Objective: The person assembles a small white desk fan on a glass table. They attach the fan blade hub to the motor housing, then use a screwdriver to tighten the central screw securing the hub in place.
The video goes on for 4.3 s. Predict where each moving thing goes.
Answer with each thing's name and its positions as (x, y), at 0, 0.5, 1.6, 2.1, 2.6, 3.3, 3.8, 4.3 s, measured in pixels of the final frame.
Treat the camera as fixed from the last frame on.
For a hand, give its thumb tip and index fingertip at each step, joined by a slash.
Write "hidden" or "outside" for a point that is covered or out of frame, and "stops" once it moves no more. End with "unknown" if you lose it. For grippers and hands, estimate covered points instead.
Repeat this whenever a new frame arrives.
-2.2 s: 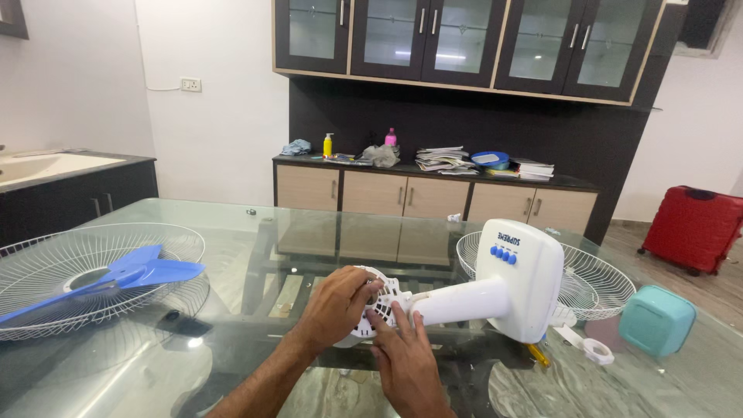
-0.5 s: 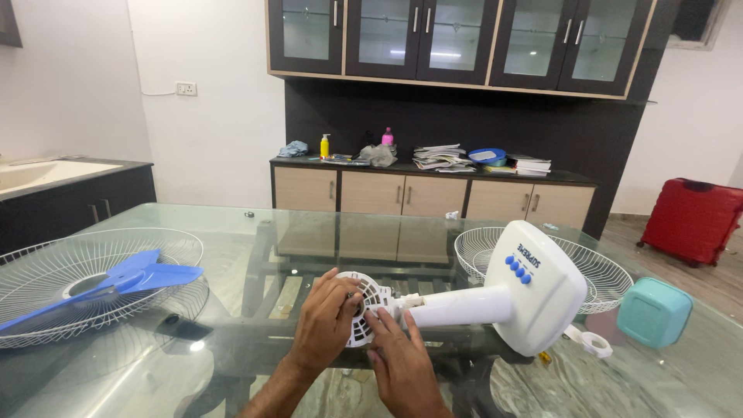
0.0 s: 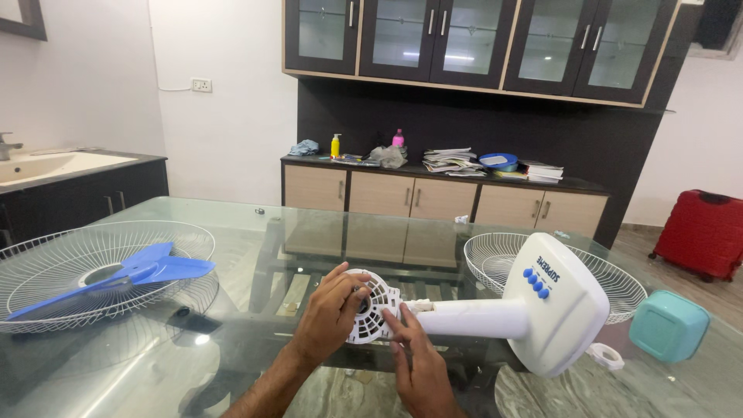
left hand: (363, 289)/(366, 294) (368, 296)/(377, 296) (372, 306)/(381, 299) (369, 276)/(378, 278) (368, 292)/(369, 285) (371, 285)/(375, 283) stops
right hand: (394, 344)/(393, 318) (390, 340)/(393, 329) (398, 334)/(400, 329) (382, 319)/(384, 308) (379, 320)/(380, 304) (375, 325)/(376, 307) (378, 334)/(380, 315) (381, 340)/(382, 329)

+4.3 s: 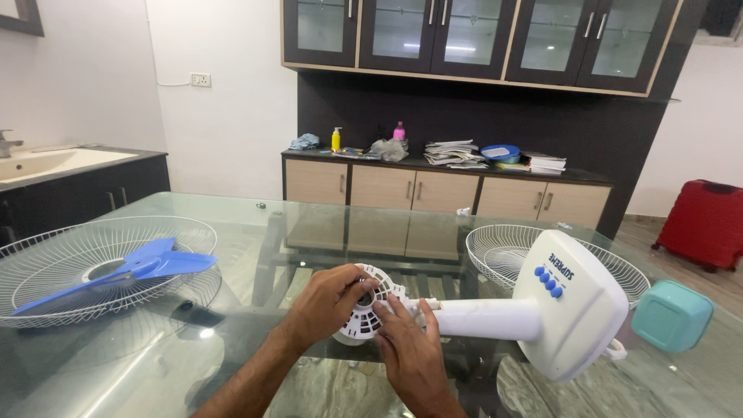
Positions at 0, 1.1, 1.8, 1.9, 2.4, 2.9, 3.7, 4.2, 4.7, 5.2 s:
left hand: (370, 283)/(373, 282) (372, 299)/(379, 297) (371, 299)/(378, 298) (370, 299)/(378, 298) (372, 298)/(381, 295) (373, 292)/(380, 291) (374, 289)/(381, 289) (374, 290)/(378, 290) (387, 280)/(383, 288) (386, 261)/(384, 272)
right hand: (379, 336)/(380, 325) (384, 347)/(387, 338) (386, 345)/(388, 336) (386, 344)/(388, 336) (389, 340)/(391, 334) (371, 331)/(374, 322) (363, 331)/(362, 320) (357, 349)/(360, 321) (377, 348)/(376, 320) (379, 333)/(380, 303)

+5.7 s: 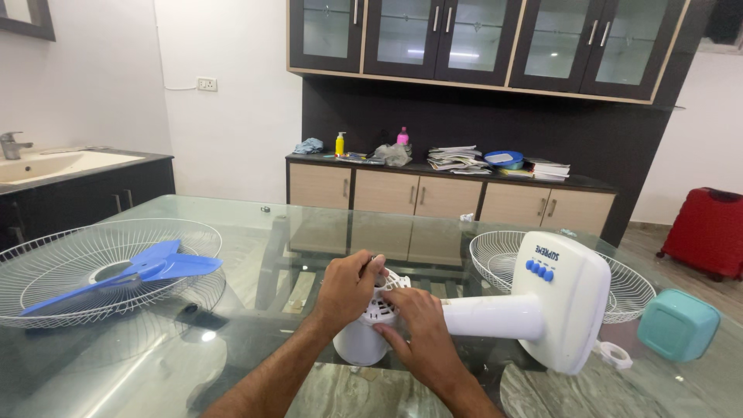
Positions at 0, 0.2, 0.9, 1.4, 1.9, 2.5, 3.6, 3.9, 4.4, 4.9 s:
white desk fan body: (485, 316) (483, 316) (469, 301) (465, 294) (468, 297) (471, 295) (486, 298) (488, 298) (494, 297) (498, 294)
yellow-handled screwdriver: hidden hidden (548, 353) (550, 351) (565, 348) (733, 297) (388, 252) (390, 254) (388, 258) (387, 261)
left hand: (381, 258)/(378, 272) (381, 258)/(380, 272) (371, 249)/(369, 267) (370, 245)/(368, 260) (375, 241)/(374, 257) (380, 240)/(378, 257) (376, 251)/(372, 266) stops
right hand: (377, 330)/(384, 295) (378, 332)/(384, 296) (405, 326)/(408, 297) (549, 362)/(566, 362) (576, 355)/(587, 354) outside (395, 243)/(390, 233) (396, 246)/(389, 235) (394, 254)/(384, 242) (397, 257)/(379, 239)

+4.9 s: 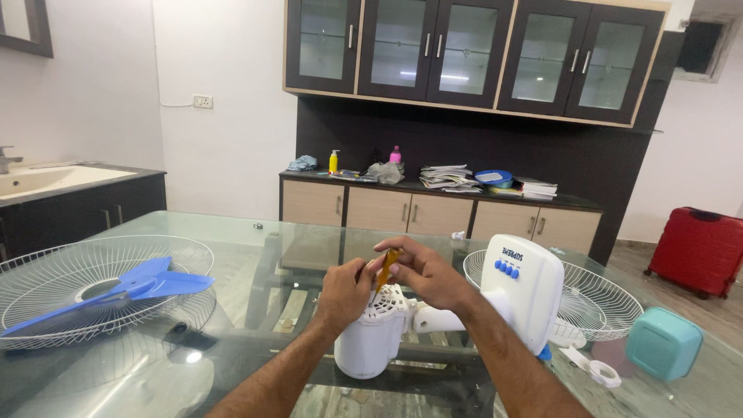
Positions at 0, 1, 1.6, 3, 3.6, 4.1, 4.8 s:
white desk fan body: (492, 305) (492, 305) (485, 308) (482, 310) (473, 312) stops
right hand: (394, 268)/(376, 250) (386, 270)/(377, 255) (388, 263)/(383, 244) (371, 259)/(373, 249) (367, 256)/(383, 258) (370, 266)/(381, 265) (373, 266)/(375, 247)

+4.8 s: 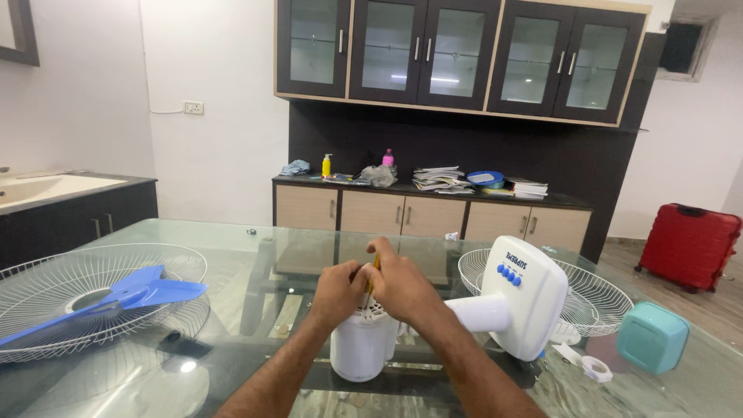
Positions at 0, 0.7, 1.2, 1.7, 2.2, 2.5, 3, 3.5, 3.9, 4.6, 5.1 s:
white desk fan body: (470, 313) (482, 313) (488, 313) (443, 321) (475, 315) (471, 315) (490, 316) (460, 312) (469, 310) (462, 311) (458, 310)
yellow-handled screwdriver: (373, 276) (379, 275) (377, 282) (383, 273) (371, 269) (373, 264) (425, 262) (416, 311) (409, 343) (411, 351) (414, 341)
left hand: (365, 269)/(359, 280) (370, 270)/(362, 280) (371, 270)/(365, 280) (371, 271)/(364, 282) (366, 270)/(368, 272) (367, 267)/(365, 277) (372, 276)/(364, 283) (380, 279)/(372, 289) (389, 301)/(381, 302) (391, 321)/(384, 288) (390, 313)/(379, 282)
right hand: (368, 268)/(370, 249) (369, 271)/(370, 259) (372, 270)/(374, 261) (379, 263)/(380, 266) (360, 263)/(373, 263) (365, 261)/(374, 259) (417, 259)/(413, 249) (389, 322)/(412, 310) (391, 333)/(417, 306) (391, 345)/(415, 317) (390, 341)/(413, 321)

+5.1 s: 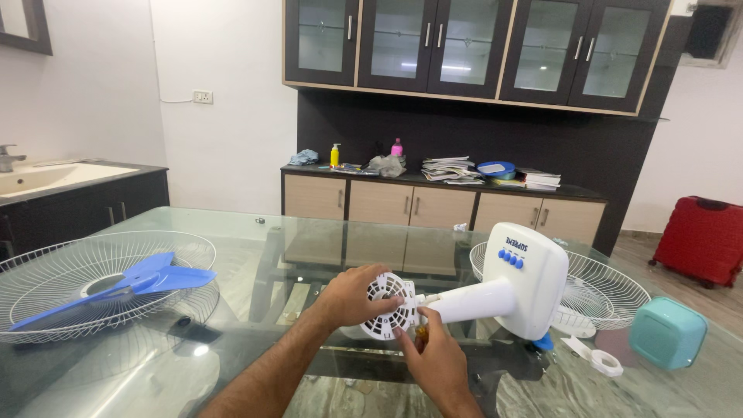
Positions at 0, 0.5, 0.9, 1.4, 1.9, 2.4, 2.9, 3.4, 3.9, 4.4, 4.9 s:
white desk fan body: (467, 302) (456, 292) (465, 298) (473, 304) (472, 303) (472, 304) (482, 302) (482, 301) (489, 299) stops
yellow-handled screwdriver: (421, 332) (414, 314) (401, 310) (401, 308) (401, 306) (409, 298) (413, 280) (402, 256) (394, 260) (393, 261) (384, 258)
left hand: (397, 304)/(386, 274) (390, 272)/(376, 273) (369, 261)/(370, 268) (373, 261)/(369, 269) (375, 259)/(373, 266) (374, 259)/(371, 268) (380, 261)/(375, 271) (380, 258)/(374, 271) (380, 259)/(376, 270) (382, 258)/(376, 270) (378, 257)/(382, 253)
right hand: (397, 332)/(420, 312) (396, 305)/(397, 295) (386, 307)/(387, 291) (386, 306)/(384, 291) (387, 304)/(384, 291) (395, 297)/(396, 281) (405, 258)/(399, 256) (395, 238)/(396, 243) (387, 245)/(390, 237) (388, 245)/(389, 235) (377, 249)/(379, 228)

